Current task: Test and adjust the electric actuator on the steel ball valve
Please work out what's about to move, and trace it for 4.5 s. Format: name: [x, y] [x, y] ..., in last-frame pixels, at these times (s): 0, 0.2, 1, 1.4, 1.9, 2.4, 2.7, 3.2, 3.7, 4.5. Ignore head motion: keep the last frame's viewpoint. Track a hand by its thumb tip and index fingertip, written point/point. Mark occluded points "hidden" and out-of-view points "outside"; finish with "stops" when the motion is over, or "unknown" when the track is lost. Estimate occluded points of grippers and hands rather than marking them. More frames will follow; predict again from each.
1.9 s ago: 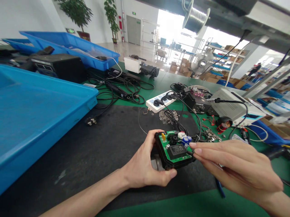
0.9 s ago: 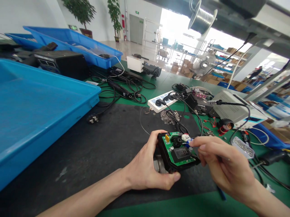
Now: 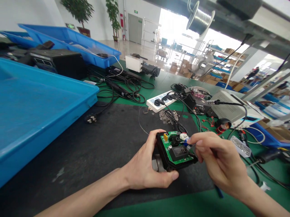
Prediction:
small metal hex key: hidden hidden hidden [203, 135] [187, 123] [185, 125] [186, 125] [187, 124] [192, 125] [189, 124]
right hand: [200, 149]/[196, 149] [199, 152]/[192, 152] [199, 151]/[193, 152] [196, 140]/[189, 136] [187, 128]/[181, 127] [185, 125]/[179, 124] [185, 126]/[179, 125] [185, 125]/[180, 126] [192, 128]/[186, 131] [190, 126]/[182, 128]

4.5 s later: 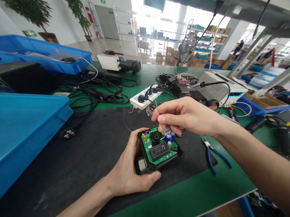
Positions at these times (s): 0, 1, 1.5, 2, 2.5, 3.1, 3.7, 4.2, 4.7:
electric actuator with steel ball valve: [158, 151] [158, 151] [159, 152] [157, 153] [157, 152] [164, 146] [162, 146] [167, 145] [166, 145]
small metal hex key: [159, 117] [159, 117] [161, 117] [158, 90] hidden hidden hidden hidden hidden
left hand: [160, 172]/[150, 131] [159, 173]/[149, 131] [159, 176]/[150, 132] [159, 182]/[149, 133] [153, 195]/[148, 135] [152, 192]/[152, 136] [150, 192]/[151, 137] [158, 180]/[154, 138] [158, 182]/[154, 137]
right hand: [159, 120]/[154, 123] [155, 120]/[155, 124] [160, 118]/[155, 121] [159, 94]/[156, 98] [134, 102]/[137, 98] [133, 102]/[138, 99] stops

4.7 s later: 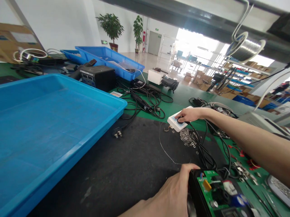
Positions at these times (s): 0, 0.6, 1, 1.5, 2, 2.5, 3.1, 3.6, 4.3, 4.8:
electric actuator with steel ball valve: [219, 197] [220, 201] [218, 204] [221, 212] [222, 214] [225, 216] [225, 215] [224, 215] [221, 214] [214, 202]
left hand: outside/[197, 173] outside/[198, 174] outside/[200, 170] outside/[203, 173] outside/[202, 175] outside/[207, 180] outside/[206, 177] outside/[206, 176] outside/[206, 175] outside/[202, 173]
right hand: [176, 123]/[177, 121] [181, 122]/[181, 117] [184, 120]/[187, 119] [183, 121]/[187, 121] [183, 121]/[186, 120] [182, 121]/[185, 120] [181, 121]/[184, 120] [180, 122]/[184, 119] [223, 137]/[223, 144] outside/[233, 198]

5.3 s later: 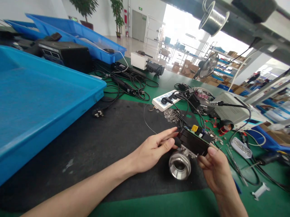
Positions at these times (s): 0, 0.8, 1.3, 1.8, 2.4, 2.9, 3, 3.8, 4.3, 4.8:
electric actuator with steel ball valve: [188, 149] [192, 147] [191, 152] [191, 149] [192, 147] stops
left hand: [176, 139]/[178, 128] [174, 137]/[177, 133] [164, 118]/[163, 114] [167, 101]/[172, 99] [166, 102]/[171, 100] stops
right hand: [207, 147]/[204, 144] [210, 142]/[202, 143] [208, 147]/[200, 140] [208, 143]/[198, 138] [209, 140]/[198, 138] [211, 140]/[199, 139] [210, 140]/[198, 139] [209, 137]/[198, 136] [210, 138]/[201, 140] [210, 139]/[199, 138]

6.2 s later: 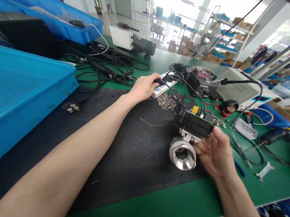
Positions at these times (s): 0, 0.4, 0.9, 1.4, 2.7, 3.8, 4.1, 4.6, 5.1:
left hand: [158, 85]/[161, 80] [158, 85]/[161, 80] [158, 84]/[161, 80] [158, 84]/[161, 80] [158, 86]/[162, 81] [158, 85]/[162, 80] [158, 86]/[161, 80] [158, 86]/[160, 76] [158, 82]/[156, 69]
right hand: [213, 127]/[202, 131] [213, 127]/[201, 131] [213, 127]/[198, 124] [213, 127]/[203, 135] [213, 127]/[205, 137] [214, 127]/[206, 137] [214, 128]/[208, 141] [214, 128]/[206, 139] [214, 129]/[211, 146]

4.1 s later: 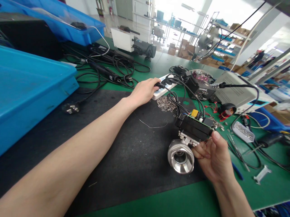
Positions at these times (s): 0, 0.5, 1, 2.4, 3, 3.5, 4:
left hand: [158, 88]/[161, 82] [158, 89]/[160, 79] [158, 84]/[156, 72] [156, 88]/[158, 83] stops
right hand: [212, 131]/[207, 144] [212, 131]/[204, 142] [213, 132]/[210, 149] [212, 133]/[207, 146] [212, 133]/[197, 133] [213, 133]/[197, 134] [213, 133]/[196, 132]

